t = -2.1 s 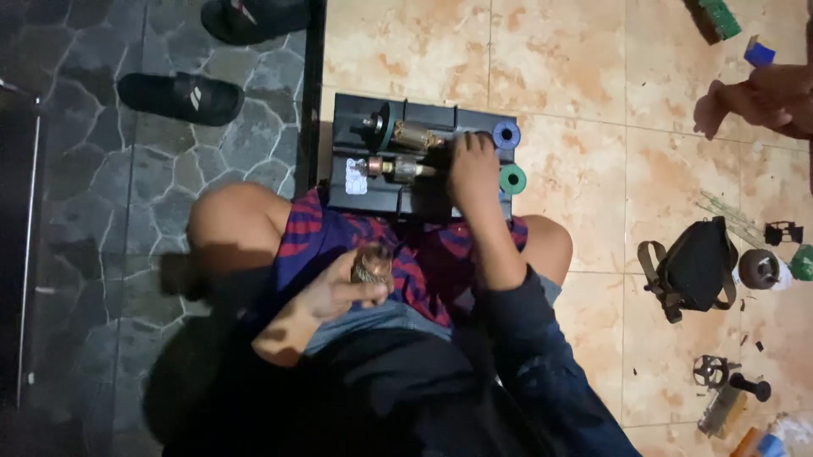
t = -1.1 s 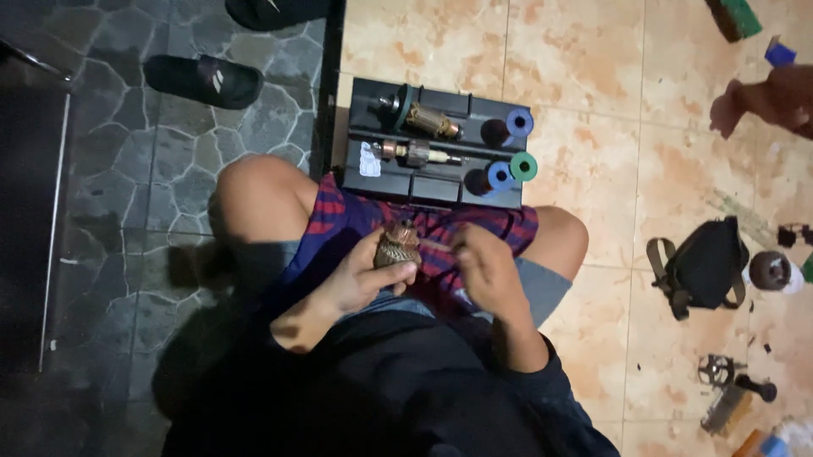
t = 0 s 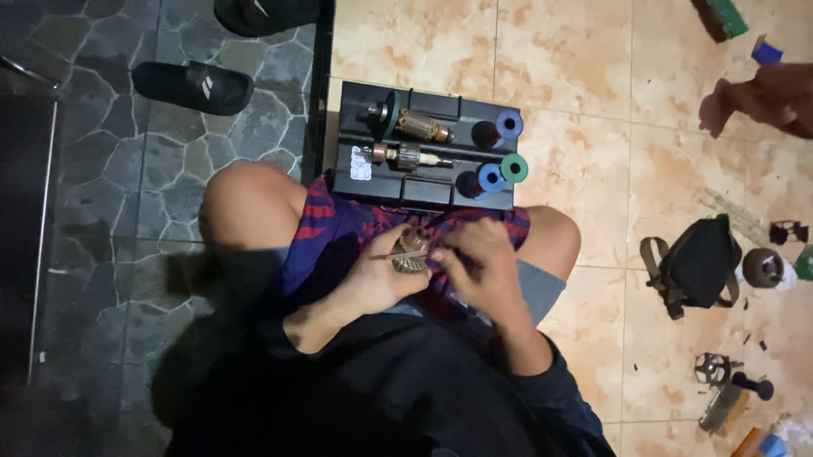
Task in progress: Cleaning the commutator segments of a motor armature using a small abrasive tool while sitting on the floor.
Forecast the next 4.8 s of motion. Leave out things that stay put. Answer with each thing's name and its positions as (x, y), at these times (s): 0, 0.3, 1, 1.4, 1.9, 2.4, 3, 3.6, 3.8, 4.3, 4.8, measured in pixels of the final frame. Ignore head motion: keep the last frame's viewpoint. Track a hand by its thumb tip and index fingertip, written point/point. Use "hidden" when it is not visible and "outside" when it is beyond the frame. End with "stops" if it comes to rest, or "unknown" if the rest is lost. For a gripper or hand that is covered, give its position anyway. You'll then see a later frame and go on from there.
thin abrasive file: (409, 256) (442, 252) (414, 259) (425, 256) (455, 246) (435, 244) (439, 240) (405, 252) (397, 253) (446, 251) (407, 245)
left hand: (431, 275)/(426, 255) (431, 276)/(429, 255) (436, 278)/(423, 262) (436, 278)/(427, 255) (425, 281)/(416, 244) (424, 283)/(418, 245) (421, 271)/(411, 240) (422, 275)/(411, 239) (412, 279)/(410, 241) (425, 276)/(415, 237) (419, 262)/(412, 229)
right hand: (429, 252)/(440, 245) (443, 250)/(453, 248) (438, 252)/(443, 250) (435, 252)/(442, 252) (484, 254)/(461, 237) (428, 240)/(435, 245) (430, 236)/(454, 243) (419, 250)/(434, 241) (410, 251)/(425, 244) (444, 245)/(454, 251) (414, 239)/(435, 241)

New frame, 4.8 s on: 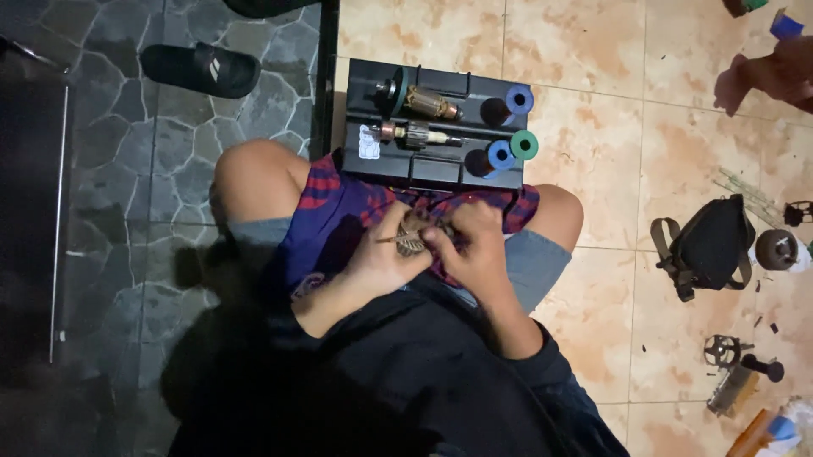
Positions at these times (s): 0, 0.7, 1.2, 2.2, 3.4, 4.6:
thin abrasive file: (413, 237) (443, 232) (414, 238) stops
right hand: (420, 232)/(441, 234) (445, 227)/(460, 230) (427, 235)/(447, 237) (425, 238)/(446, 230) stops

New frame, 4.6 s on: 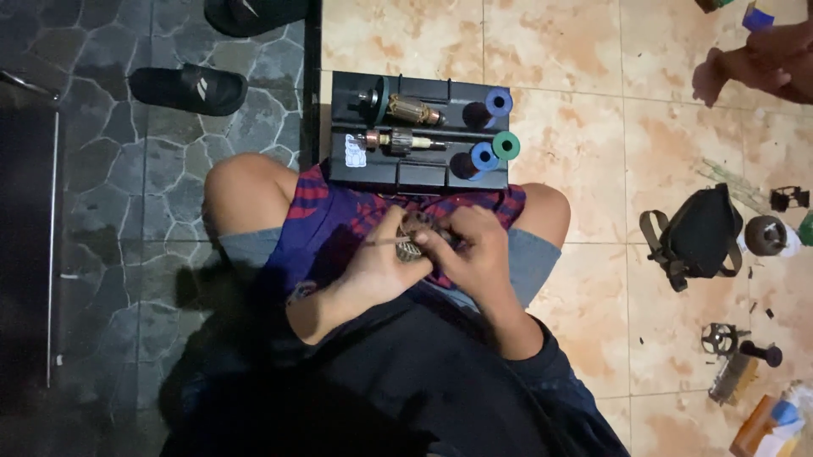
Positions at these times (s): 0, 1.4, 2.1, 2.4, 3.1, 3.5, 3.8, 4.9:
thin abrasive file: (404, 240) (422, 246) (428, 247) (404, 248) (400, 246) (423, 231) (398, 243) (433, 227)
left hand: (430, 253)/(416, 233) (433, 263)/(419, 237) (427, 266)/(418, 238) (420, 268)/(414, 242) (425, 265)/(416, 239) (424, 264)/(414, 236) stops
right hand: (417, 235)/(437, 229) (418, 242)/(438, 241) (427, 241)/(439, 240) (420, 241)/(430, 241) (419, 239)/(441, 240) (426, 233)/(453, 234) (414, 233)/(435, 233) (432, 222)/(457, 229)

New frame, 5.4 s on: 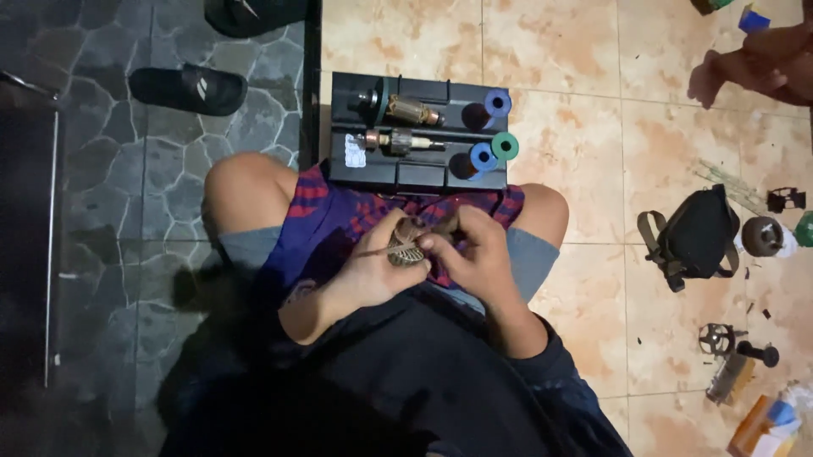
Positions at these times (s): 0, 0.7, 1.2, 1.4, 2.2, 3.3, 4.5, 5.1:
motor armature with copper commutator: (406, 244) (399, 244) (371, 236) (381, 247) (401, 249) (401, 246) (388, 240) (395, 246)
thin abrasive file: (399, 249) (432, 238) (480, 224) (487, 226) (438, 246) (400, 250) (428, 235) (406, 246)
left hand: (427, 265)/(418, 237) (418, 271)/(412, 252) (407, 257)/(383, 212) (412, 277)/(398, 239) (434, 276)/(422, 235) (417, 270)/(417, 241) (408, 263)/(403, 241) (413, 268)/(409, 246)
right hand: (426, 235)/(448, 236) (429, 237)/(441, 237) (506, 219)/(463, 220) (511, 230)/(476, 225) (426, 249)/(432, 236) (420, 251)/(437, 244) (428, 236)/(443, 234) (417, 245)/(431, 240)

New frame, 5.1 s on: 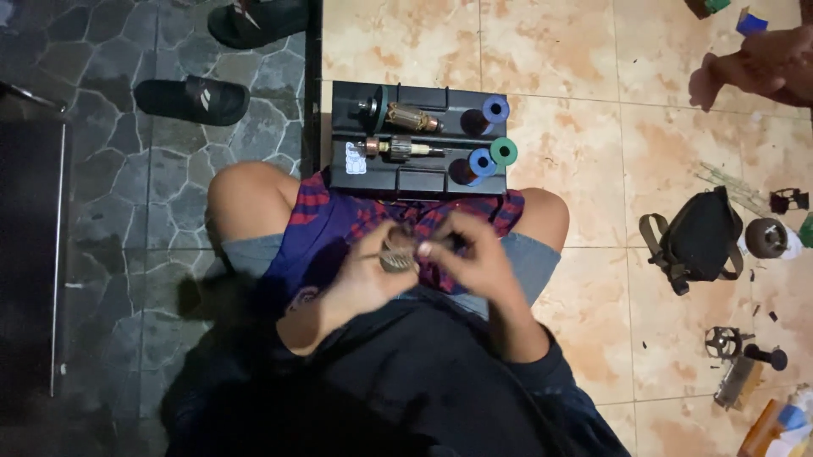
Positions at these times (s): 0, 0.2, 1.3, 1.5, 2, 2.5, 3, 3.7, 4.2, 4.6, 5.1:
thin abrasive file: (409, 250) (433, 243) (402, 262) (430, 238) (435, 235) (426, 246) (417, 246) (404, 252) (403, 259) (431, 238) (430, 236)
right hand: (420, 249)/(433, 244) (434, 244)/(447, 238) (423, 250)/(439, 247) (434, 241)/(451, 236) (441, 235)/(456, 235) (430, 245)/(449, 238) (423, 244)/(443, 239) (420, 251)/(435, 249) (417, 257)/(435, 251) (431, 244)/(452, 242) (431, 234)/(452, 233)

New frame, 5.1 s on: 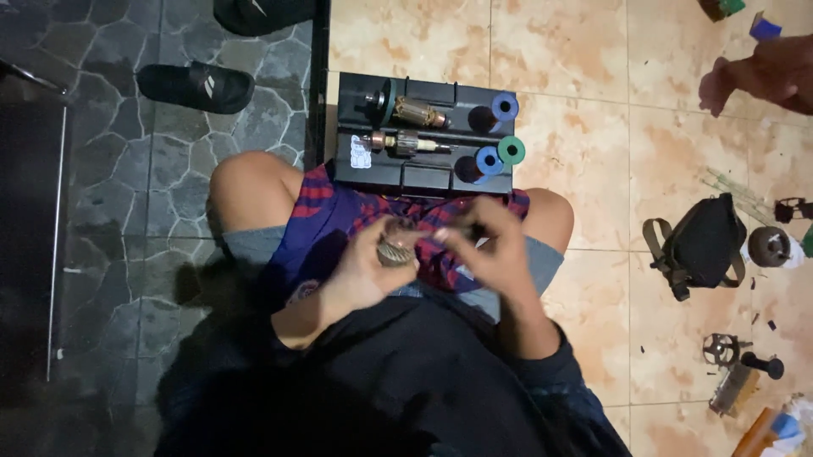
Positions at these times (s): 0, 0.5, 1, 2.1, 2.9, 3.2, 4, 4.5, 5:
thin abrasive file: (434, 234) (437, 236) (486, 206) (446, 239) (416, 241) (426, 242) (435, 246) (411, 239) (397, 233)
left hand: (421, 265)/(414, 243) (418, 267)/(417, 251) (425, 277)/(424, 256) (413, 263)/(403, 235) (423, 266)/(417, 236) (422, 270)/(415, 231) (416, 279)/(412, 256) (415, 264)/(414, 244) (413, 255)/(407, 233)
right hand: (436, 232)/(457, 231) (435, 234)/(454, 234) (484, 203)/(481, 205) (457, 248)/(447, 237) (431, 245)/(436, 243) (436, 250)/(448, 251) (436, 249)/(448, 252) (428, 247)/(442, 254) (420, 243)/(436, 250)

